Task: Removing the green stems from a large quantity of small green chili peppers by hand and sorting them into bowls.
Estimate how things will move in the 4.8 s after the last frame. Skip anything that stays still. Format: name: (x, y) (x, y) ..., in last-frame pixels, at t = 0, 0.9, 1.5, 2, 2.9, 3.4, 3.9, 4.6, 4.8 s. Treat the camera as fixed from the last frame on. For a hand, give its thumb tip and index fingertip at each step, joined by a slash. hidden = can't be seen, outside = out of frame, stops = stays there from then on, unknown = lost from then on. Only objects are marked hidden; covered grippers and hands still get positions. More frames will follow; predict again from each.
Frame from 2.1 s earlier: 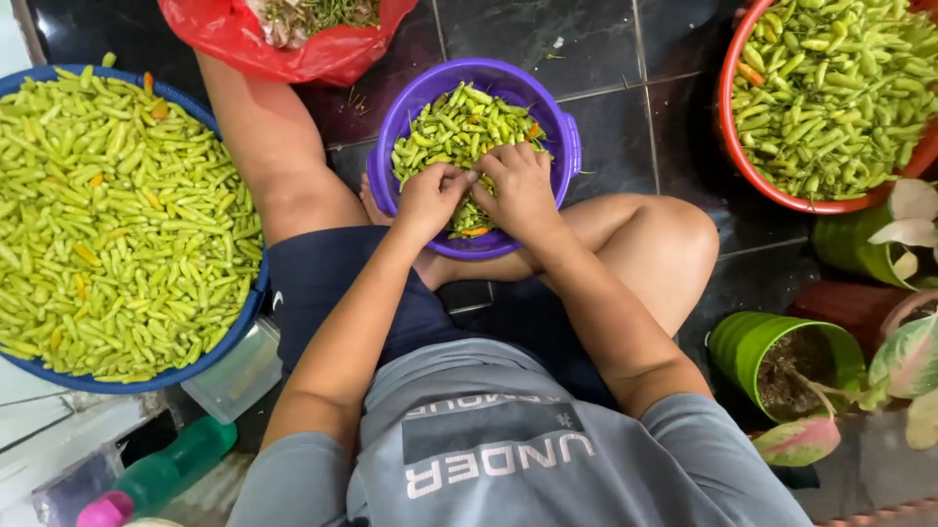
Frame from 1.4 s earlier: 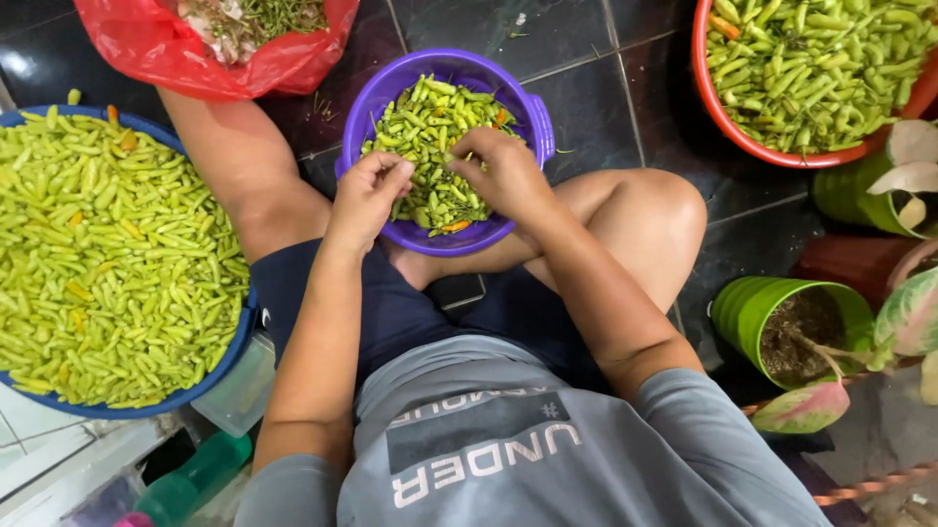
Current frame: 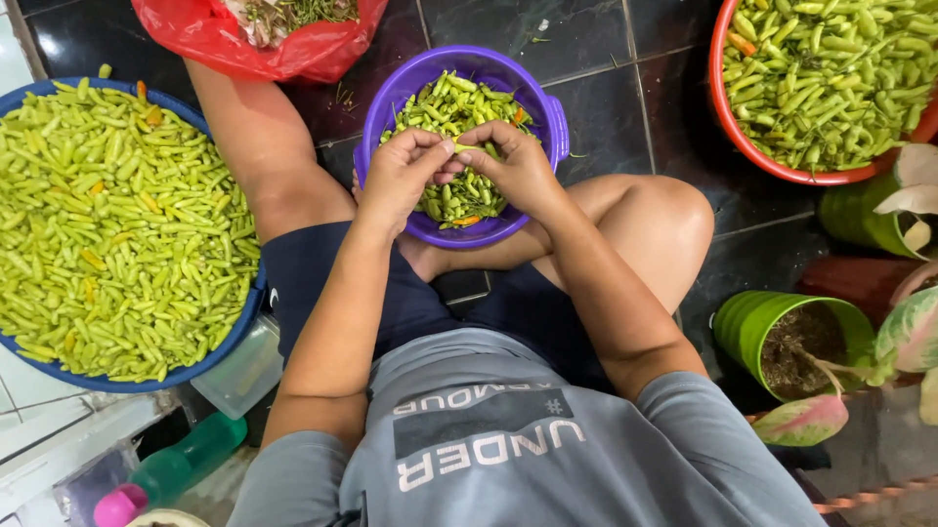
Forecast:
handful of green chili peppers: (463, 148) (517, 126) (483, 161) (489, 157) (487, 167) (509, 135) (506, 132) (472, 143) (473, 154)
left hand: (450, 145)/(450, 141) (449, 180)/(434, 178) (455, 179)/(447, 177) (445, 167)/(441, 170) (376, 110)/(377, 116) (327, 52)/(316, 47) (299, 31)/outside (437, 149)/(438, 174) (443, 157)/(436, 182)
right hand: (460, 151)/(463, 134) (526, 98)/(513, 103) (463, 156)/(464, 159) (484, 132)/(478, 137) (473, 146)/(475, 148) (503, 108)/(501, 109) (499, 105)/(497, 105) (450, 148)/(447, 129) (448, 155)/(445, 151)

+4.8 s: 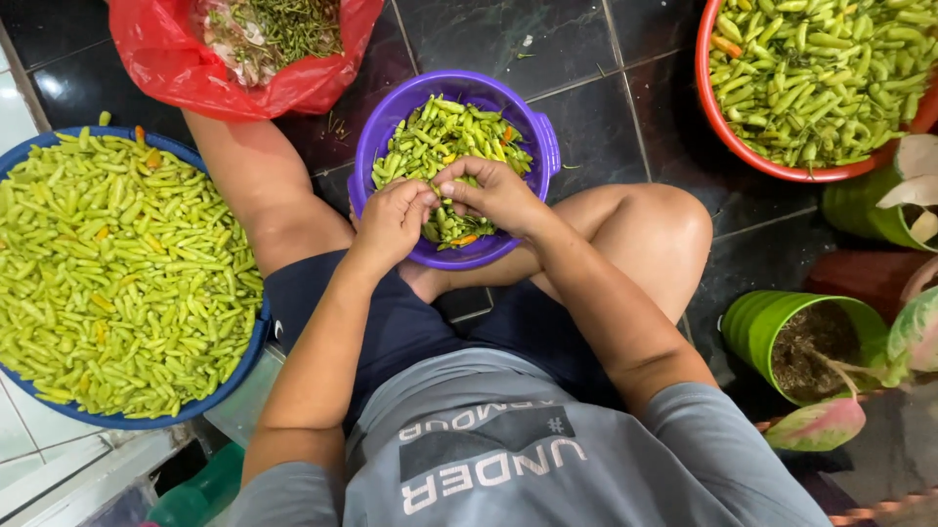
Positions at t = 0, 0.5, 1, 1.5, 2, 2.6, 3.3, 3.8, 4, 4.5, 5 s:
handful of green chili peppers: (463, 183) (479, 185) (506, 154) (484, 177) (459, 181) (467, 175) (491, 166) (464, 176) (461, 182) stops
left hand: (433, 189)/(428, 213) (405, 174)/(408, 182) (409, 181)/(397, 166) (405, 180)/(399, 171) (428, 177)/(431, 179) (410, 166)/(410, 167) (398, 167)/(398, 163) (437, 184)/(430, 163) (430, 177)/(432, 175) (418, 166)/(422, 176) (419, 175)/(422, 182)
right hand: (439, 186)/(436, 182) (466, 159)/(452, 152) (504, 130)/(492, 127) (471, 154)/(464, 150) (438, 188)/(441, 178) (455, 170)/(458, 163) (483, 139)/(484, 143) (441, 173)/(438, 169) (428, 193)/(433, 171) (441, 182)/(438, 164) (446, 183)/(442, 173)

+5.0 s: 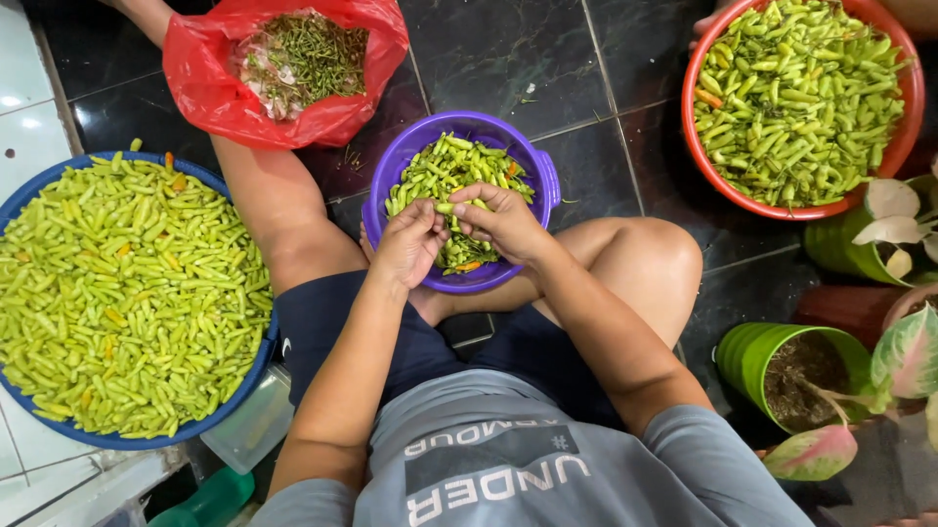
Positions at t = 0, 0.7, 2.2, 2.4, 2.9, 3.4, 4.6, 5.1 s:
handful of green chili peppers: (469, 209) (502, 193) (476, 217) (487, 208) (472, 217) (486, 219) (473, 203) (486, 210)
left hand: (431, 203)/(434, 209) (303, 104)/(261, 67) (450, 218)/(454, 215) (435, 204)/(440, 202) (441, 202)/(438, 197) (423, 215)/(424, 224) (447, 209)/(442, 202) (410, 174)/(410, 179)
right hand: (456, 210)/(453, 201) (507, 159)/(495, 172) (464, 196)/(460, 199) (476, 180)/(472, 182) (449, 211)/(448, 207) (473, 215)/(469, 207) (456, 193)/(454, 187) (474, 178)/(468, 187)

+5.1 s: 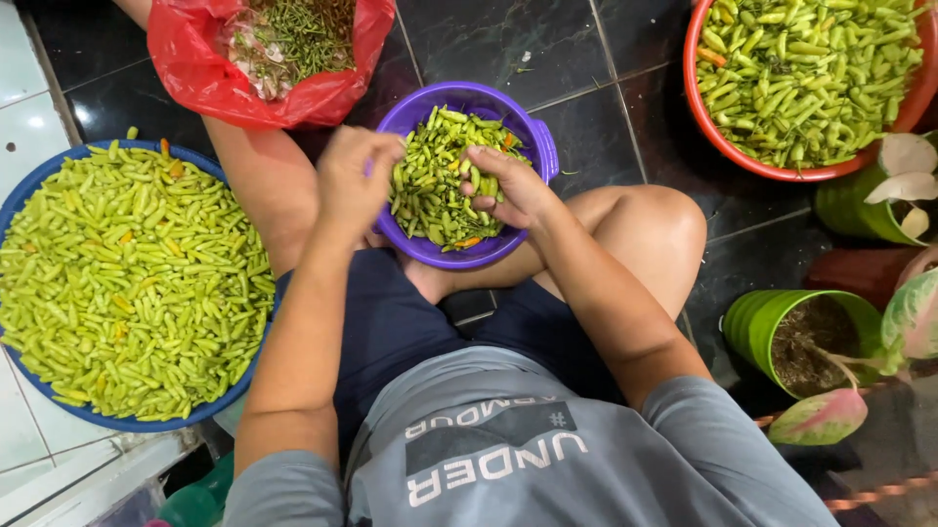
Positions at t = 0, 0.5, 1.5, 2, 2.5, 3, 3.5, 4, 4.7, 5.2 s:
handful of green chili peppers: (482, 181) (499, 166) (478, 196) (487, 187) (471, 179) (470, 181) (491, 172) (489, 181) (469, 176) (477, 186)
left hand: (402, 146)/(402, 151) (439, 180)/(431, 176) (416, 168)/(423, 184) (401, 183)/(386, 179) (433, 185)/(426, 180) (437, 194)/(441, 211) (353, 129)/(343, 109) (429, 178)/(421, 169) (441, 176)/(431, 170) (450, 182)/(456, 197)
right hand: (469, 149)/(464, 158) (488, 143)/(482, 134) (454, 184)/(450, 184) (474, 163)/(457, 157) (450, 181)/(448, 168) (447, 179)/(445, 176) (485, 137)/(477, 151) (473, 155)/(474, 159) (451, 176)/(446, 169) (468, 155)/(464, 167)

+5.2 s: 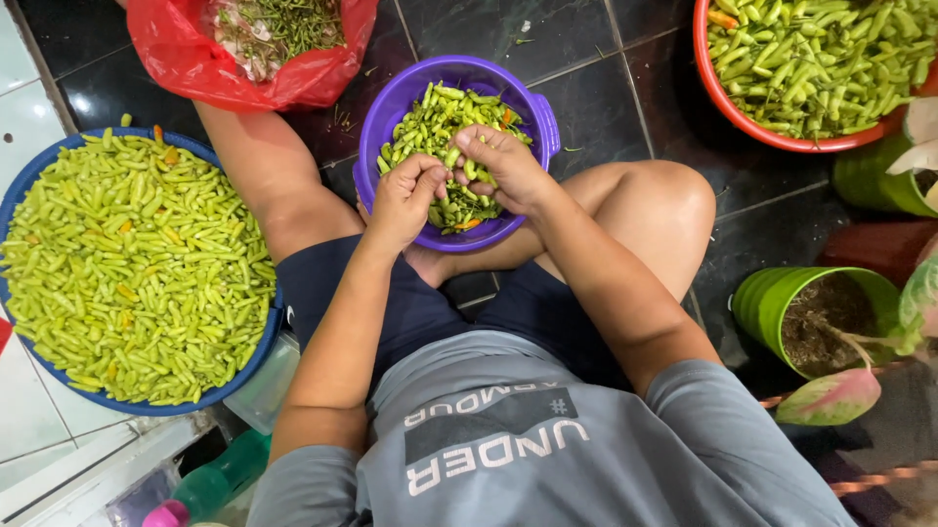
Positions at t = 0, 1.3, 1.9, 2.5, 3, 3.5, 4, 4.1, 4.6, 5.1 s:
handful of green chili peppers: (472, 167) (484, 153) (452, 182) (111, 246) hidden hidden hidden hidden hidden hidden
left hand: (443, 164)/(450, 179) (472, 151)/(478, 146) (447, 140)/(456, 144) (73, 252)/(67, 234) (161, 266)/(134, 272) (431, 177)/(412, 183) (430, 156)/(431, 161) (423, 151)/(432, 154) (429, 149)/(431, 156) (412, 145)/(414, 150)
right hand: (461, 134)/(458, 146) (469, 123)/(468, 123) (425, 191)/(423, 162) (454, 146)/(451, 137) (470, 135)/(467, 121) (478, 136)/(479, 120) (439, 164)/(435, 146) (437, 157)/(433, 143) (442, 157)/(441, 147) (457, 147)/(451, 138)

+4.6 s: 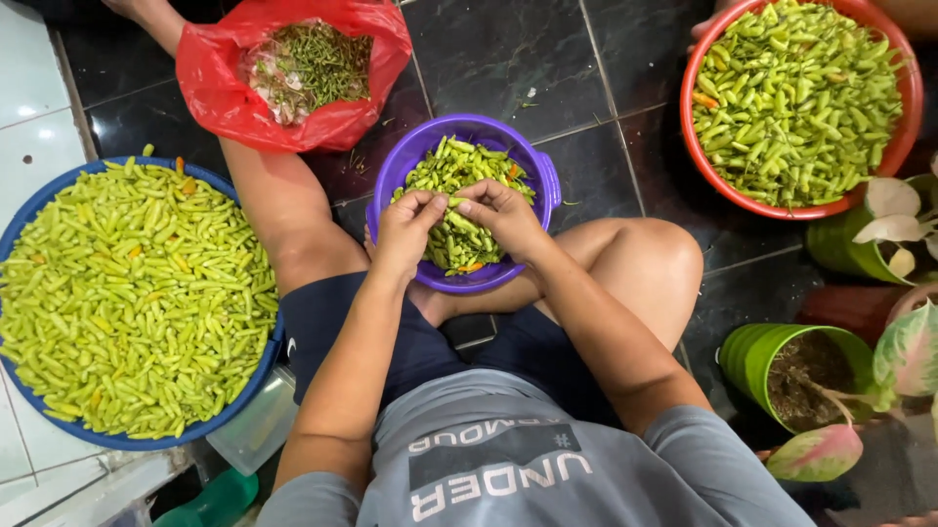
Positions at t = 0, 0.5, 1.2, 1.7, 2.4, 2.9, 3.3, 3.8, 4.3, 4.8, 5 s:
small bunch of green chili peppers: (459, 203) (453, 206) (477, 194) (506, 177) (478, 195) (474, 207) (471, 213) (476, 213) (488, 194) (473, 207) (476, 206)
left hand: (443, 195)/(445, 201) (427, 190)/(428, 195) (419, 190)/(420, 192) (447, 193)/(430, 194) (452, 213)/(453, 206) (460, 211)/(460, 212) (441, 200)/(443, 201) (433, 195)/(431, 194) (437, 217)/(435, 206) (437, 204)/(448, 206) (444, 212)/(449, 216)
right hand: (455, 202)/(455, 193) (469, 194)/(464, 186) (463, 191)/(463, 182) (512, 160)/(505, 156) (473, 179)/(466, 168) (467, 196)/(466, 198) (470, 193)/(466, 196) (468, 196)/(465, 195) (488, 176)/(480, 178) (456, 202)/(458, 197) (457, 197)/(459, 194)

